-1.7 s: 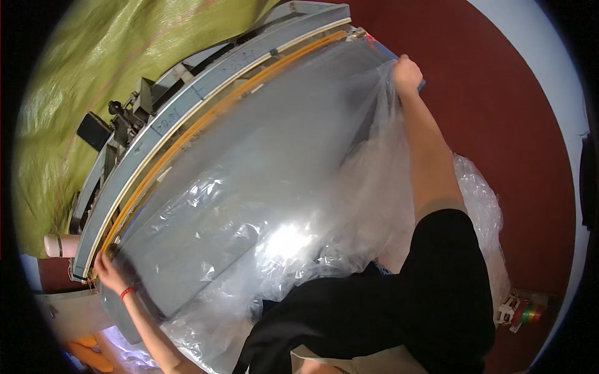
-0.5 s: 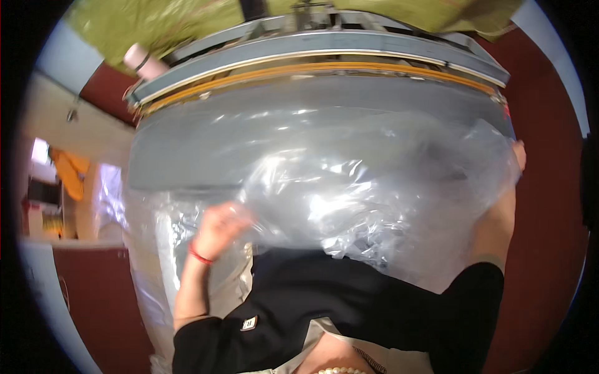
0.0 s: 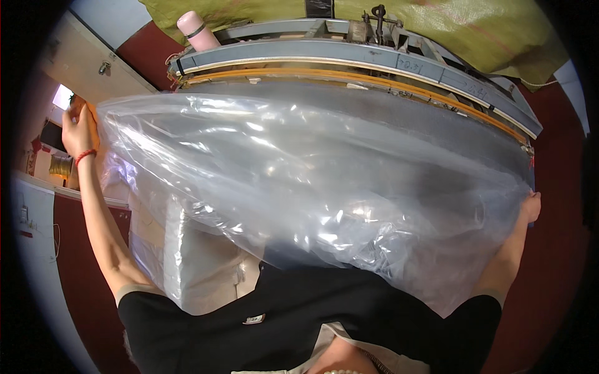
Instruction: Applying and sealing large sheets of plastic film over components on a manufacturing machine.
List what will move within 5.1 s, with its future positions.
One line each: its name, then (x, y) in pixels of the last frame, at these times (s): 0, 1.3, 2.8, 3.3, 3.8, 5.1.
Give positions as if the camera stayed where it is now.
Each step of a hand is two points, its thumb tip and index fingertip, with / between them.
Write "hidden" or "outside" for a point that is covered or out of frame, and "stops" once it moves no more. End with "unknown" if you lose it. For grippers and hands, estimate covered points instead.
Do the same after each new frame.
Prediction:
clear plastic film sheet: (314, 182) (339, 185) (341, 170) (279, 188) (321, 215) (360, 197)
left hand: (83, 105)/(80, 106) (244, 101)/(240, 95) (202, 90)/(204, 89) (168, 160)/(170, 157) (153, 178)/(156, 176) (320, 188)/(333, 166)
right hand: (533, 189)/(535, 195) (554, 221)/(551, 217) (473, 66)/(479, 65) (241, 115)/(246, 116) (532, 197)/(530, 203) (535, 206)/(536, 212)

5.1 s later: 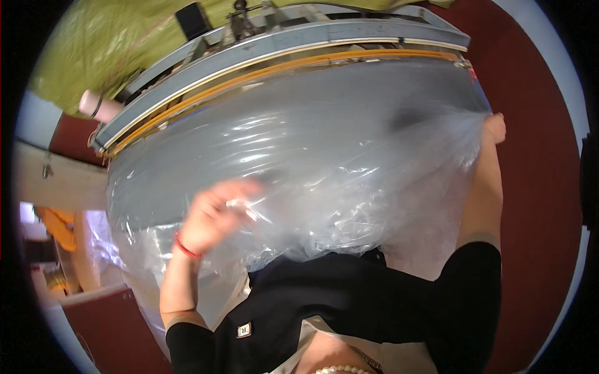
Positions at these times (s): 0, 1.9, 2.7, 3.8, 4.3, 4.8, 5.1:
clear plastic film sheet: (314, 182) (307, 164) (297, 153) (250, 217) (230, 233) (266, 200) (233, 212)
left hand: (245, 209)/(249, 181) (135, 128)/(142, 124) (129, 141)/(129, 145) (164, 148)/(169, 151) (169, 167)/(157, 183) (162, 240)/(163, 235) (67, 229)/(68, 229)
right hand: (493, 114)/(497, 119) (481, 75)/(481, 80) (446, 52)/(446, 56) (222, 120)/(203, 103) (175, 164)/(172, 168) (369, 56)/(367, 59) (466, 80)/(467, 83)

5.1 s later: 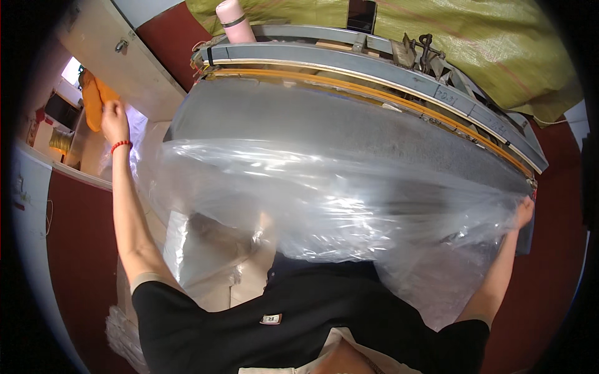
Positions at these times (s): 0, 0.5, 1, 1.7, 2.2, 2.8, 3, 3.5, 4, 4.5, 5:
clear plastic film sheet: (332, 201) (352, 224) (323, 188) (382, 218) (424, 218) (348, 237) (343, 223) (345, 186) (347, 193) (348, 190) (351, 198)
left hand: (118, 104)/(119, 105) (210, 176)/(209, 166) (194, 105)/(180, 97) (359, 130)/(365, 127) (450, 310)/(460, 308) (202, 195)/(227, 182) (249, 174)/(267, 163) (80, 70)/(76, 73) (205, 132)/(206, 114) (259, 89)/(253, 88) (262, 102)/(261, 102)
right hand: (527, 196)/(526, 199) (535, 215)/(534, 217) (530, 206)/(530, 210) (530, 216)/(530, 220) (528, 214)/(527, 218) (530, 213)/(531, 217) (532, 216)/(531, 222) (530, 212)/(530, 218) (532, 216)/(532, 220) (532, 218)/(532, 222) (536, 245)/(532, 245)

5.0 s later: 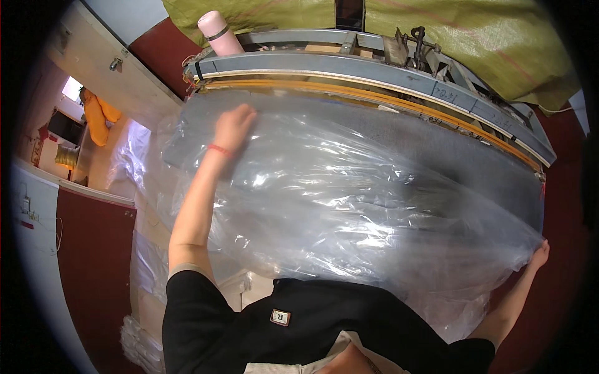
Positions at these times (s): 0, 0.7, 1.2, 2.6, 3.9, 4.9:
clear plastic film sheet: (351, 206) (354, 214) (391, 193) (328, 191) (354, 225) (367, 208)
left hand: (253, 115)/(252, 115) (266, 122)/(263, 116) (212, 92)/(213, 97) (181, 118)/(178, 114) (275, 203)/(268, 192) (283, 102)/(278, 100)
right hand: (546, 239)/(542, 239) (550, 261)/(548, 259) (540, 178)/(539, 179) (395, 138)/(402, 140) (518, 203)/(517, 208) (526, 222)/(524, 222)

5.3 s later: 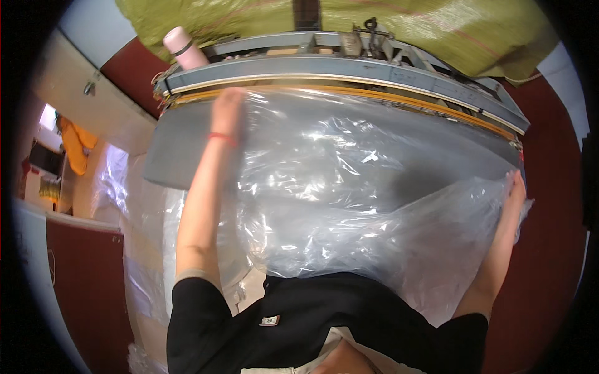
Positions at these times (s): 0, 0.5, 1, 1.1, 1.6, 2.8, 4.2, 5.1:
clear plastic film sheet: (346, 196) (351, 183) (349, 184) (353, 186) (332, 221) (354, 214) (369, 207) (396, 210)
left hand: (238, 96)/(240, 95) (219, 90)/(220, 95) (206, 97)/(202, 97) (216, 102)/(206, 97) (259, 129)/(262, 133) (258, 232)/(257, 212) (204, 123)/(206, 117) (421, 255)/(425, 247)
right hand: (517, 171)/(513, 169) (485, 122)/(486, 127) (495, 123)/(492, 126) (497, 130)/(494, 138) (499, 192)/(499, 195) (513, 113)/(506, 109) (513, 173)/(513, 179) (512, 174)/(512, 179)

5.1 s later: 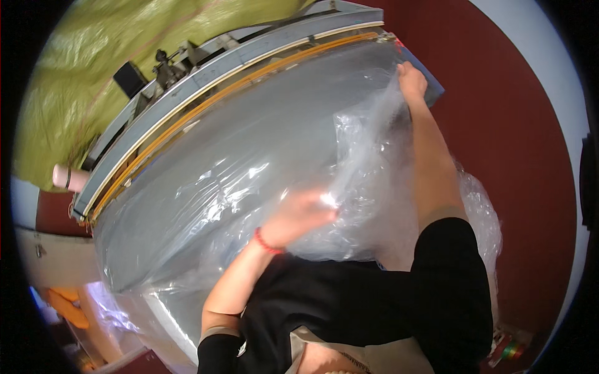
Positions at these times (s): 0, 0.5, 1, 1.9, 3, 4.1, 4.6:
clear plastic film sheet: (295, 182) (239, 242) (197, 232) (267, 209) (253, 183) (216, 208) (283, 192)
left hand: (329, 212)/(331, 201) (128, 323)/(124, 306) (71, 289)/(65, 281) (159, 243)/(146, 228) (103, 211)/(107, 214) (91, 250)/(88, 248) (170, 263)/(152, 249)
right hand: (402, 66)/(407, 71) (404, 64)/(409, 67) (411, 65)/(416, 69) (420, 65)/(422, 65) (366, 40)/(370, 47) (182, 114)/(180, 104) (379, 81)/(383, 82)

